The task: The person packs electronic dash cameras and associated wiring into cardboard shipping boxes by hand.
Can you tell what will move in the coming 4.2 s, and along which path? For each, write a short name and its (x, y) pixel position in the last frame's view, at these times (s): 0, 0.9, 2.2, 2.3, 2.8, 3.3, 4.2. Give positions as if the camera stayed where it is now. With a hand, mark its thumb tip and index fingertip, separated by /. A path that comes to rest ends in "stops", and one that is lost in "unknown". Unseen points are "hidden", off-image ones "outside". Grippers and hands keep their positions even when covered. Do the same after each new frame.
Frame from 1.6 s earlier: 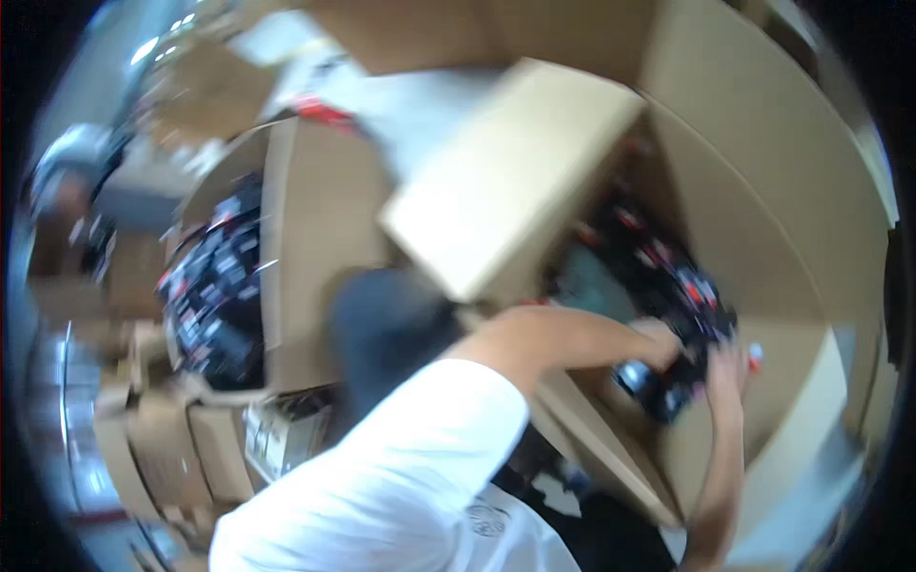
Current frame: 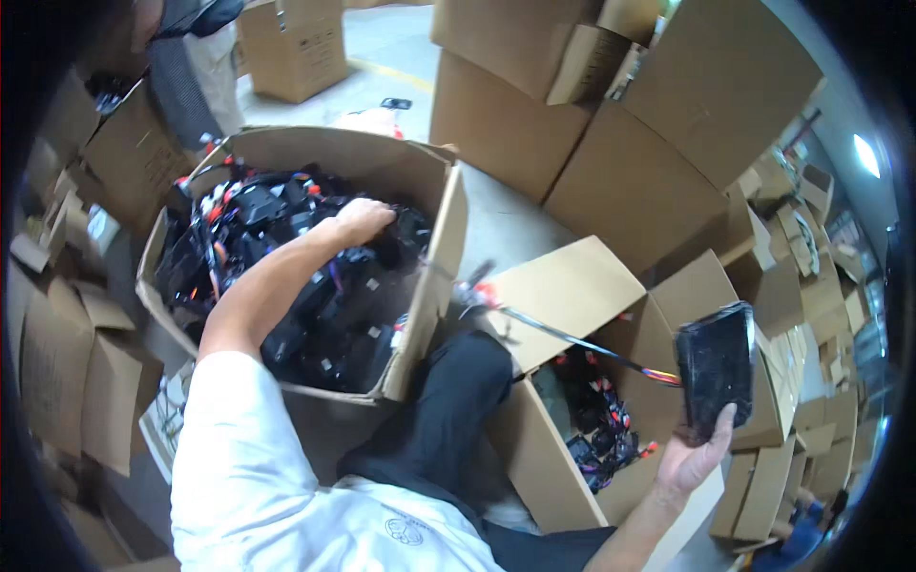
black dash camera with cable: (716, 369) (621, 563) (568, 525) (569, 512) (673, 446) (603, 410) (570, 435)
black dash camera with cable: (399, 229) (576, 477) (600, 498) (601, 494) hidden hidden hidden
left hand: (388, 229)/(393, 219) (615, 457)/(620, 473) (555, 474)/(561, 481) (554, 466)/(562, 476) (677, 446)/(656, 425) (609, 414)/(601, 411) (584, 434)/(577, 431)
right hand: (737, 414)/(729, 388) outside/(648, 569) (605, 545)/(624, 519) (629, 524)/(621, 517) (728, 422)/(721, 408) (661, 462)/(661, 457) (641, 462)/(645, 453)

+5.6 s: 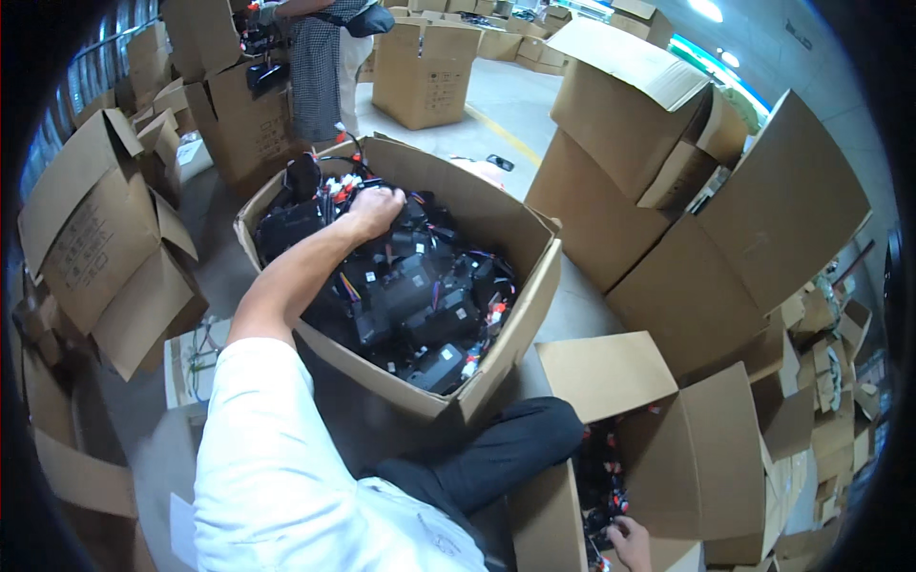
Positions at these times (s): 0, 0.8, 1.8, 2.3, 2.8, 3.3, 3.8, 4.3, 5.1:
black dash camera with cable: (394, 222) (375, 212) (344, 173) (602, 420) (649, 478) (742, 435) hidden hidden hidden
black dash camera with cable: hidden hidden hidden hidden (320, 135) (647, 309) (686, 489) (693, 522) (563, 489)
left hand: (399, 209)/(402, 199) (351, 196)/(363, 187) (333, 169)/(335, 156) (416, 221)/(440, 195) (309, 141)/(298, 140) (657, 329)/(659, 322) (689, 545)/(693, 512) (716, 539)/(715, 515) (589, 494)/(580, 491)
right hand: (617, 536)/(623, 525) (427, 338)/(457, 301) (458, 412)/(462, 398) (612, 453)/(605, 428) (652, 501)/(643, 489) (703, 461)/(757, 456) (641, 567)/(697, 547) (746, 539)/(741, 521) (623, 540)/(622, 533)

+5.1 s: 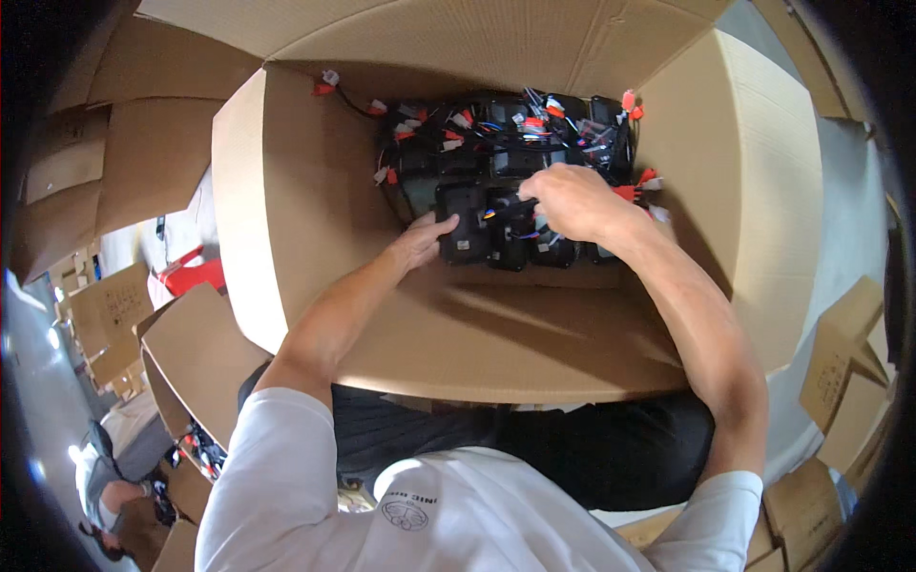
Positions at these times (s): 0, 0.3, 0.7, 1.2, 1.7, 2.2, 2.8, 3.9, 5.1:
black dash camera with cable: (462, 222) (461, 232) hidden hidden hidden hidden hidden (445, 302) hidden
black dash camera with cable: hidden hidden (177, 450) (191, 393) hidden (162, 525) hidden hidden hidden
black dash camera with cable: hidden hidden hidden hidden hidden hidden hidden (401, 219) (365, 258)
left hand: (460, 214)/(463, 208) (432, 244)/(421, 233) (304, 389)/(294, 343) (187, 394)/(180, 390) unknown
right hand: (556, 208)/(541, 205) (507, 194)/(486, 189) (573, 239)/(569, 217) (537, 289)/(535, 257) unknown

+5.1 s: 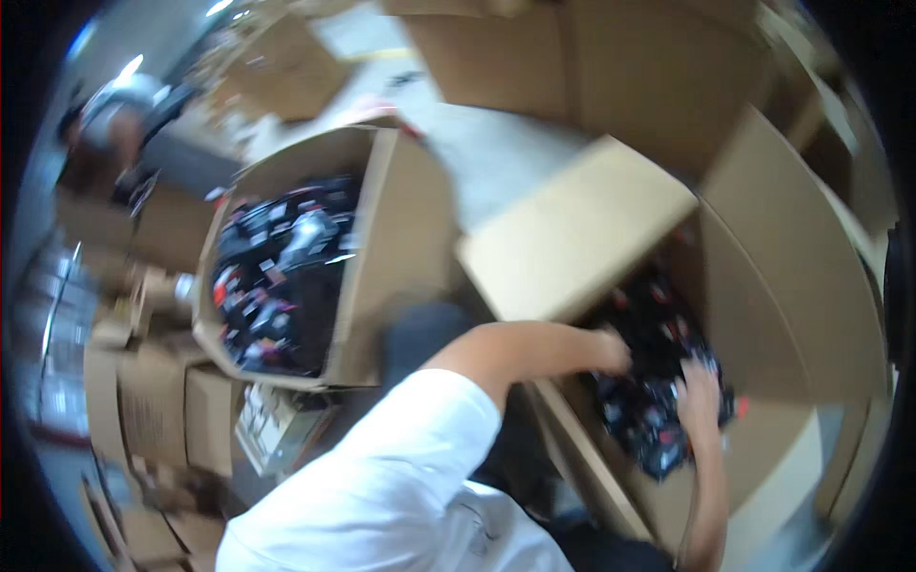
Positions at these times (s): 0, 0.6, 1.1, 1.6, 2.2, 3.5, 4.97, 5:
black dash camera with cable: hidden (319, 210) (359, 299) (561, 357) (746, 292) hidden (742, 428) (736, 430)
black dash camera with cable: hidden hidden hidden (357, 207) (288, 72) hidden hidden hidden
left hand: (637, 400)/(642, 388) (316, 239)/(323, 192) (308, 300)/(367, 237) (360, 200)/(356, 192) (276, 93)/(285, 92) outside/(724, 552) (762, 367)/(760, 351) (763, 364)/(762, 347)
right hand: (697, 432)/(703, 413) (689, 476)/(699, 464) (377, 327)/(369, 271) (557, 404)/(635, 368) (735, 419)/(808, 365) unknown

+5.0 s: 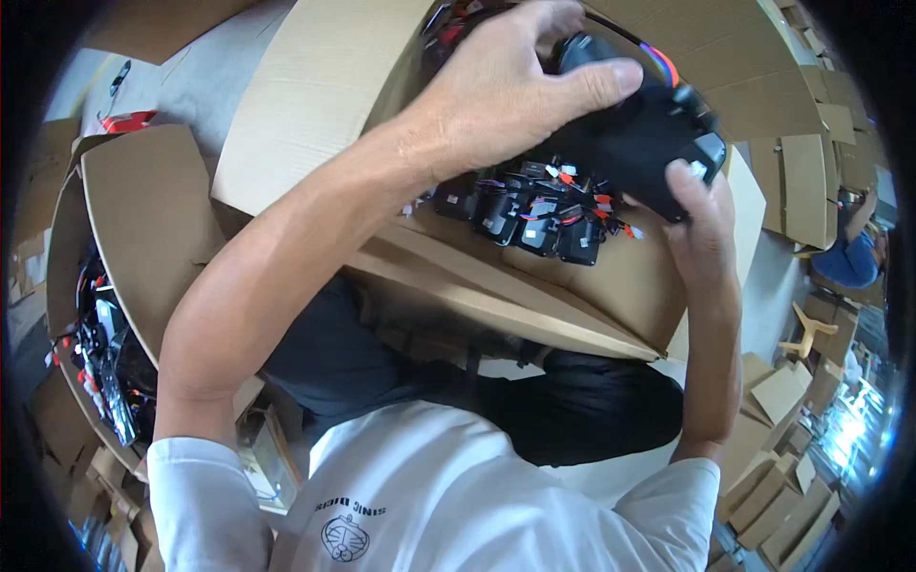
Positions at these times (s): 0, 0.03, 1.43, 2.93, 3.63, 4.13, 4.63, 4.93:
black dash camera with cable: hidden hidden hidden (96, 383) hidden hidden (302, 162) hidden
left hand: (636, 47)/(595, 24) (637, 41)/(594, 18) (518, 88)/(487, 30) (81, 357)/(81, 360) unknown
right hand: (658, 171)/(645, 140) (638, 179)/(635, 146) (463, 217)/(467, 201) (590, 260)/(593, 237) unknown

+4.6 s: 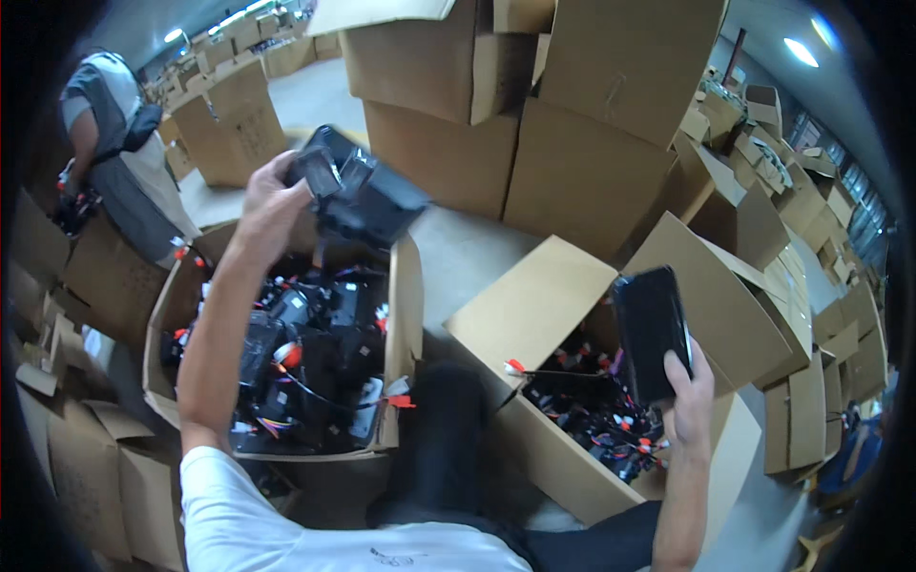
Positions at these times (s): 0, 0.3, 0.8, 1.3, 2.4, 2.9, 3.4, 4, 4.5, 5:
black dash camera with cable: (358, 189) (596, 323) (732, 387) (721, 401) (568, 459) (579, 469) hidden hidden hidden hidden
black dash camera with cable: (254, 342) (254, 342) (254, 342) (254, 342) (254, 342) (254, 342) (254, 342) (253, 364) (472, 348) (623, 411)
left hand: (331, 180)/(331, 168) (571, 254)/(557, 228) (738, 404)/(742, 353) (689, 379)/(711, 335) (634, 372)/(647, 346) (630, 358)/(634, 351) (616, 385)/(615, 373) (261, 389)/(256, 341) (439, 364)/(437, 306) (288, 345)/(281, 318)
right hand: (669, 354)/(668, 328) (689, 337)/(642, 316) (782, 376)/(756, 366) (747, 409)/(740, 396) (579, 465)/(593, 451) (580, 463)/(578, 461) (544, 471)/(543, 469) (628, 428)/(631, 427) (538, 366)/(542, 313) (626, 419)/(652, 378)

